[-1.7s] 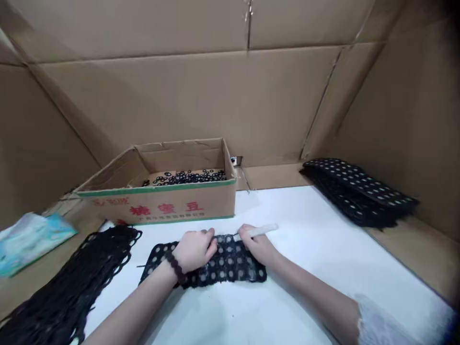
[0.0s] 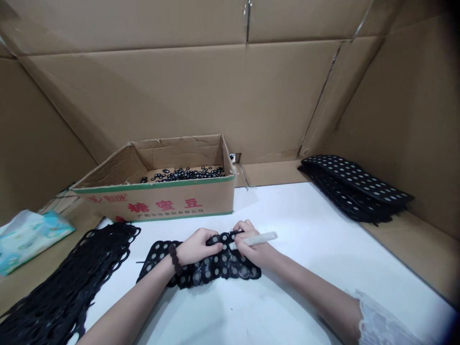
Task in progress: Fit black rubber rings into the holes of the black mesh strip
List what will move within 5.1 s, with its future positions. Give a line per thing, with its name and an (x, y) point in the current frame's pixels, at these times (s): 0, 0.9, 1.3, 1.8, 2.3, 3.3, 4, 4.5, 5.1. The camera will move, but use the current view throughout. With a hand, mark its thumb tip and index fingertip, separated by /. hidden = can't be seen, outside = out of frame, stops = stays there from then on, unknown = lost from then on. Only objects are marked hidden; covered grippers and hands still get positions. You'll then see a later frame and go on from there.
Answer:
black perforated mesh strip: (205, 266) (202, 268) (200, 274) (200, 274) (203, 276) (203, 287) (199, 274) (199, 276) (198, 279)
left hand: (222, 245)/(211, 247) (222, 240)/(218, 242) (224, 243)/(221, 248) (226, 257)/(228, 256) (230, 257)/(232, 255) (233, 255)/(235, 261) (231, 256)/(236, 255) (232, 258)/(237, 258) (235, 251)/(236, 254)
right hand: (236, 238)/(243, 254) (238, 242)/(244, 258) (237, 243)/(243, 261) (239, 241)/(245, 258) (240, 243)/(244, 260) (239, 240)/(242, 252) (241, 242)/(246, 255) (243, 239)/(247, 255) (239, 232)/(243, 244)

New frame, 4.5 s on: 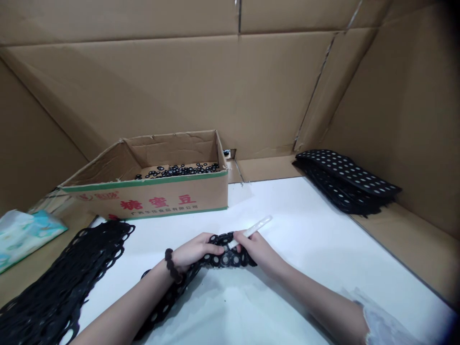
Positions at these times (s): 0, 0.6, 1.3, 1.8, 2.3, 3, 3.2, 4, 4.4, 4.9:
black perforated mesh strip: (193, 270) (192, 274) (194, 273) (194, 273) (193, 272) (195, 273) (195, 273) (183, 267) (187, 264) (188, 261)
white pen-like tool: (251, 231) (247, 227) (251, 228) (249, 229) (261, 225) (257, 233) (256, 236) (250, 231) (254, 228) (254, 228)
left hand: (226, 252)/(231, 252) (228, 245)/(230, 249) (227, 244)/(233, 246) (228, 246)/(230, 249) (227, 245)/(232, 243) (225, 247)/(231, 246) (225, 247)/(230, 250) (212, 240)/(208, 239) (208, 237)/(212, 236) (219, 236)/(222, 237)
right hand: (237, 234)/(241, 249) (233, 227)/(237, 239) (237, 232)/(240, 245) (241, 232)/(246, 244) (243, 224)/(241, 237) (237, 233)/(245, 247) (235, 235)/(244, 249) (234, 233)/(240, 248) (237, 227)/(237, 241) (237, 225)/(240, 241)

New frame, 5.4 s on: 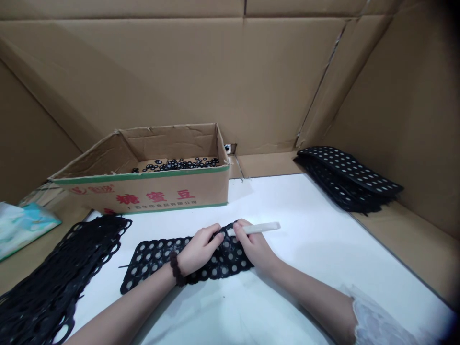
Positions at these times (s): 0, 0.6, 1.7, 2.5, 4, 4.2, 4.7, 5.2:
black perforated mesh strip: (187, 257) (184, 259) (183, 258) (185, 261) (189, 273) stops
left hand: (224, 233)/(219, 243) (221, 233)/(218, 242) (222, 235)/(216, 241) (221, 233)/(217, 237) (224, 238)/(228, 236) (224, 237)/(230, 234) (224, 237)/(230, 232) (225, 243)/(226, 229)

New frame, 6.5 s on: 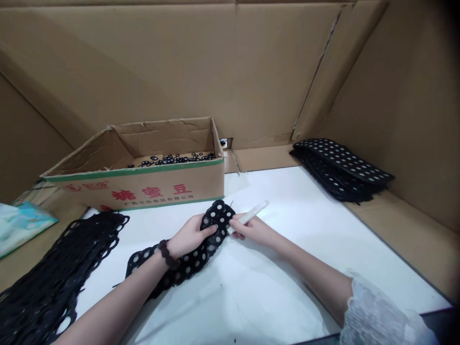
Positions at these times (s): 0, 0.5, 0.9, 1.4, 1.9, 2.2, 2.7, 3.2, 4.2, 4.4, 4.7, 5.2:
white pen-like tool: (249, 216) (250, 222) (240, 234) (257, 214) (257, 217) (245, 228) (259, 212) (262, 215) (254, 229) (246, 233) (258, 207) (256, 216)
left hand: (219, 227)/(221, 225) (222, 233)/(221, 235) (223, 234)/(221, 237) (221, 220)/(217, 223) (225, 218)/(220, 227) (223, 221)/(217, 230) (221, 220)/(218, 227) (224, 215)/(220, 223) (224, 219)/(220, 228) (224, 220)/(220, 229) (220, 215)/(217, 224) (224, 225)/(224, 224)
right hand: (232, 221)/(237, 233) (231, 223)/(237, 235) (225, 223)/(223, 228) (235, 212)/(245, 224) (236, 211)/(246, 223) (227, 217)/(232, 225) (239, 209)/(248, 221) (240, 209)/(247, 223) (232, 217)/(230, 226) (227, 215)/(230, 224) (238, 207)/(243, 222) (235, 214)/(244, 226)

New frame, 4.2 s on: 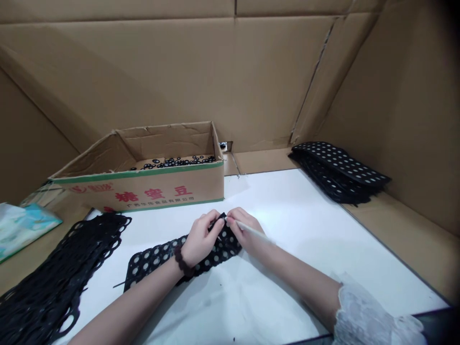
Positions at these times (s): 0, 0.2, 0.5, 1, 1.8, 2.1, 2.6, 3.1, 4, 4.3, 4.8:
white pen-like tool: (252, 230) (244, 234) (256, 208) (253, 217) (247, 216) (255, 215) (254, 221) (242, 221) (253, 217) (257, 214) (256, 220)
left hand: (223, 220)/(219, 229) (223, 221)/(219, 230) (219, 216)/(216, 224) (223, 226)/(223, 225) (223, 225)/(227, 221) (223, 219)/(222, 220) (222, 220)/(220, 225) (222, 219)/(224, 223) (219, 209)/(214, 209) (230, 231)/(231, 215) (230, 227)/(232, 225)
right hand: (230, 218)/(229, 226) (226, 216)/(228, 225) (236, 208)/(241, 223) (234, 215)/(242, 227) (230, 213)/(233, 223) (236, 212)/(237, 225) (233, 215)/(229, 225) (228, 213)/(231, 222) (236, 215)/(242, 226) (240, 214)/(245, 224) (236, 219)/(244, 228)

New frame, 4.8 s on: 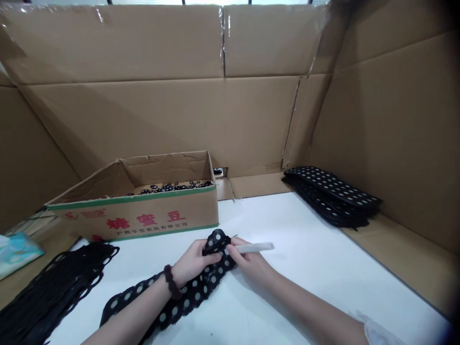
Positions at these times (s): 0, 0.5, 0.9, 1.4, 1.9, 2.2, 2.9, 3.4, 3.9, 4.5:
white pen-like tool: (251, 247) (244, 252) (253, 241) (251, 248) (249, 246) (253, 244) (249, 253) (251, 238) (251, 241) (242, 267)
left hand: (224, 255)/(225, 254) (222, 252)/(226, 249) (225, 253)/(229, 247) (225, 258)/(225, 258) (225, 257)/(226, 255) (223, 248)/(225, 246) (222, 250)/(224, 254) (219, 243)/(224, 239) (222, 252)/(222, 249) (222, 255)/(222, 254)
right hand: (230, 246)/(239, 257) (228, 243)/(233, 253) (233, 242)/(237, 255) (230, 247)/(236, 258) (230, 245)/(237, 256) (232, 244)/(235, 257) (228, 246)/(231, 257) (229, 237)/(234, 251) (231, 240)/(231, 254) (224, 249)/(225, 256)

